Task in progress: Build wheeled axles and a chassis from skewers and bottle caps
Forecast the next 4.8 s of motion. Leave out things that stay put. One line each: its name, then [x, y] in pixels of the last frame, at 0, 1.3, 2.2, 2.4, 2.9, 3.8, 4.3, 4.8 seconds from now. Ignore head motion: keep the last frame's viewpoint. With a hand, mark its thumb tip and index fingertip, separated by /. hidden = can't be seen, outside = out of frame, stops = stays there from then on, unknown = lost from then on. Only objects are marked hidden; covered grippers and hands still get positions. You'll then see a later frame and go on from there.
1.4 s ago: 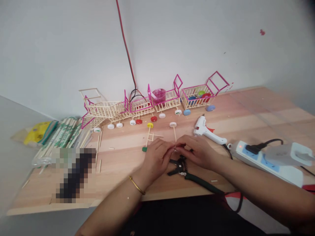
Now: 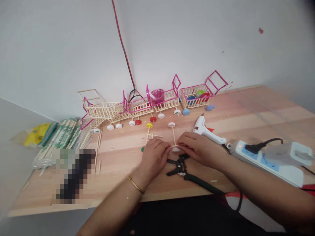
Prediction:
skewer axle with yellow and green caps and crossbars: [147, 137] [147, 135] [154, 135] [155, 135] [155, 135] [156, 138] stops
short wooden skewer piece: hidden [171, 155] [168, 154] [168, 155] [168, 155] [171, 149] [182, 138] [186, 136]
left hand: [171, 148]/[172, 147] [156, 141]/[158, 142] [163, 143]/[166, 143] [164, 143]/[166, 143] [164, 143]/[167, 142] [157, 136]/[161, 133] [150, 132]/[152, 131] [155, 137]/[156, 133]
right hand: [179, 146]/[178, 147] [174, 153]/[172, 155] [171, 155]/[170, 156] [172, 155]/[170, 156] [172, 155]/[170, 157] [175, 151]/[172, 151] [185, 139]/[185, 140] [186, 138]/[185, 137]

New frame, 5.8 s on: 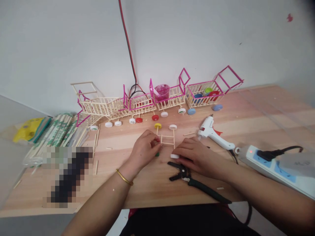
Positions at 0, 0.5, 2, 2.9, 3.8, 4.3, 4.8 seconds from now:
left hand: [160, 144]/[161, 143] [160, 145]/[161, 143] [160, 140]/[157, 141] [155, 138]/[156, 134] [156, 138]/[157, 136] [156, 138]/[157, 136] [160, 145]/[161, 142]
right hand: [178, 160]/[172, 158] [178, 160]/[173, 158] [188, 170]/[190, 169] [180, 161]/[176, 157] [180, 161]/[175, 159] [181, 159]/[181, 155] [180, 160]/[176, 159]

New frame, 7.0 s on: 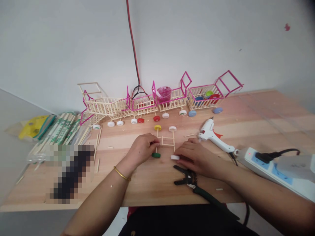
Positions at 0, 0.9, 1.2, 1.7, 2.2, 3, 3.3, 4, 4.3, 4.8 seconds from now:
left hand: [158, 144]/[159, 146] [158, 141]/[159, 142] [151, 130]/[147, 140] [151, 128]/[149, 137] [157, 136]/[161, 126] unknown
right hand: [179, 160]/[175, 159] [180, 160]/[177, 157] [187, 149]/[186, 149] [189, 147]/[189, 148] [182, 158]/[177, 155] [181, 160]/[178, 158] [181, 161]/[178, 159] [189, 149]/[190, 151] [186, 153]/[185, 153] [181, 161]/[177, 158]

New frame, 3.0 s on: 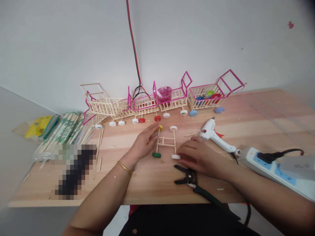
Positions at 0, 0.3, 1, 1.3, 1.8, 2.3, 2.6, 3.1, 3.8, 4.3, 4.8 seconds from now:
right hand: [181, 160]/[178, 158] [181, 160]/[178, 158] [190, 149]/[190, 150] [186, 152]/[185, 153] [181, 160]/[177, 158] [181, 159]/[178, 158] [181, 159]/[178, 159] [181, 160]/[178, 159] [185, 154]/[183, 155] [199, 130]/[198, 131] [193, 134]/[192, 135]

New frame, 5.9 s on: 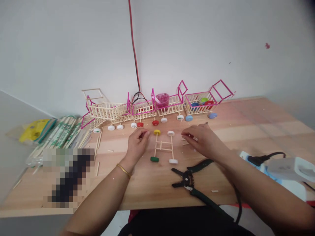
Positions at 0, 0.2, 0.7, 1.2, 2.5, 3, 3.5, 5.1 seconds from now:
white hot glue gun: [207, 128] [207, 128] [207, 128] [207, 128] [207, 128] [207, 128] hidden [205, 144]
short wooden skewer piece: [185, 140] [185, 140] [185, 140] [187, 140] [176, 142] [172, 140] [163, 140] [169, 141]
left hand: [149, 133]/[149, 135] [150, 133]/[150, 135] [151, 134]/[151, 135] [154, 135]/[154, 136] [173, 142]/[173, 142] [170, 139]/[172, 139] [161, 139]/[162, 139] [165, 143]/[167, 141]
right hand: [185, 135]/[183, 136] [185, 137]/[185, 138] [189, 136]/[188, 137] [187, 138]/[189, 141] [178, 143]/[179, 143] [182, 137]/[179, 138] [187, 136]/[186, 137] [197, 151]/[199, 152]

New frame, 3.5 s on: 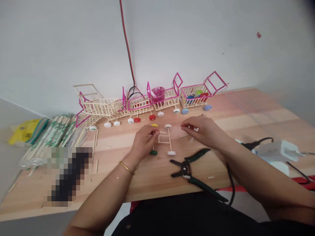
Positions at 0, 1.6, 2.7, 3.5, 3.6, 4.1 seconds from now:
white hot glue gun: hidden [201, 135] [194, 134] stops
right hand: [183, 127]/[182, 129] [194, 142]/[195, 142] [189, 140]/[192, 142] [187, 140]/[189, 141] stops

